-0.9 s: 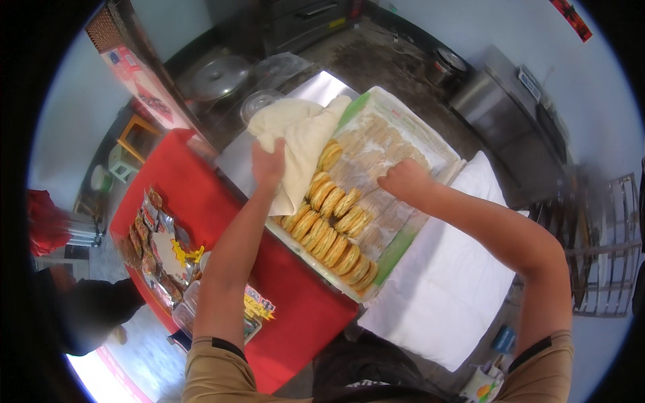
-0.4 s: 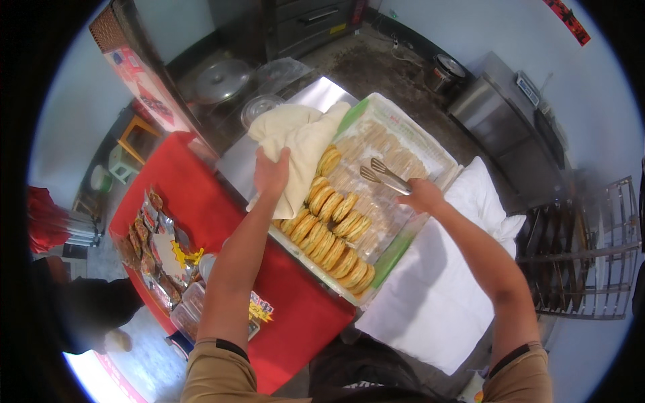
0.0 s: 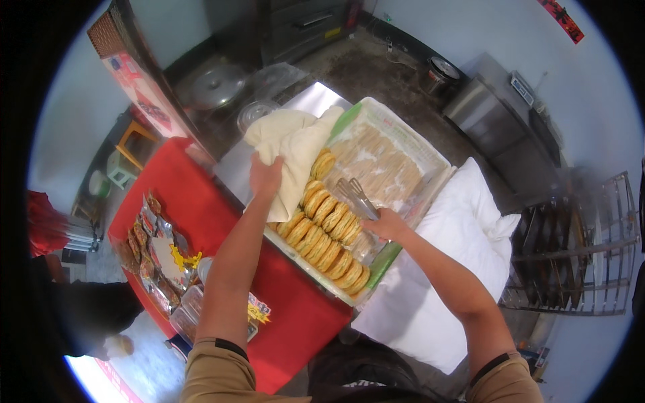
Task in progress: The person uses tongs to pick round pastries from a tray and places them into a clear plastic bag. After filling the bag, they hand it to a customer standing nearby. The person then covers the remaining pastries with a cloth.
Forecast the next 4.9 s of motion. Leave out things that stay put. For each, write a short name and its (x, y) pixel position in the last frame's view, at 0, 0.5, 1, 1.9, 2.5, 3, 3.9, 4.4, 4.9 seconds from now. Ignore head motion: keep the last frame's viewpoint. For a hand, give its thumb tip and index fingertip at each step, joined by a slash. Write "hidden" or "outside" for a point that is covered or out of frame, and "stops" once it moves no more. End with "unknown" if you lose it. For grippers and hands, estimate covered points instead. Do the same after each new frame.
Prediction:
metal tongs: (361, 201) (352, 157) (322, 142) (381, 164) (374, 227) (405, 218) (370, 214) (395, 215) (461, 304)
cream cloth: (290, 151) (278, 151) (280, 155) (278, 154) (281, 152) (278, 151) (276, 149) (277, 147) (291, 150)
pair of round golden pastries: (322, 165) (322, 165) (315, 163) (367, 175) (361, 244) stops
left hand: (281, 157)/(258, 153) (253, 162)/(241, 160) (255, 163)/(244, 161) (254, 162)/(241, 161) (258, 160)/(242, 158) (257, 159)/(242, 155) (254, 156)/(243, 152) (256, 155)/(244, 150) (283, 147)/(272, 136)
right hand: (361, 222)/(372, 224) (371, 168)/(374, 152) (347, 124)/(346, 125) (400, 171)/(399, 160) (390, 219)/(390, 220) (427, 218)/(429, 206) (360, 220)/(370, 224) (381, 221)/(381, 225) (449, 314)/(466, 305)

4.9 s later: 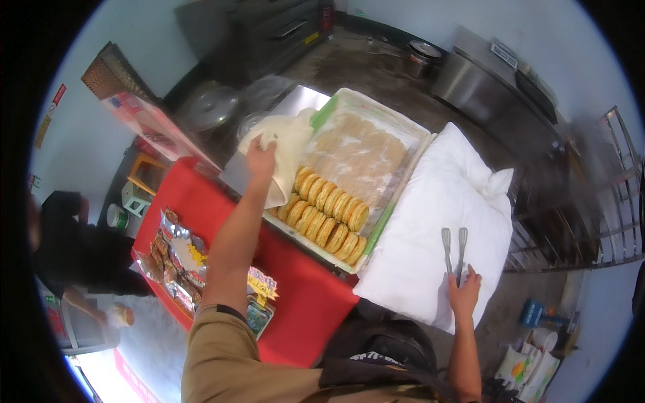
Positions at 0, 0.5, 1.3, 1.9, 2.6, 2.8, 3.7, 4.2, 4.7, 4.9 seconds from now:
cream cloth: (282, 146) (291, 156) (328, 156) (327, 155) (324, 159) (338, 157) (342, 149) (323, 182) stops
left hand: (275, 144)/(265, 137) (329, 199)/(340, 192) (280, 196)/(278, 184) (279, 204)/(289, 191) (256, 199)/(261, 194) (253, 150)/(253, 147) (236, 156)/(238, 151) (237, 206)/(237, 204) (256, 204)/(249, 196) (265, 207)/(259, 194)
right hand: (454, 277)/(471, 266) (365, 184)/(372, 171) (377, 160)/(377, 160) (310, 176)/(293, 163) (354, 195)/(353, 190) (375, 176)/(379, 173) (377, 242)/(369, 226) (351, 274)/(347, 266) (338, 278)/(338, 272) (340, 281)/(339, 276)

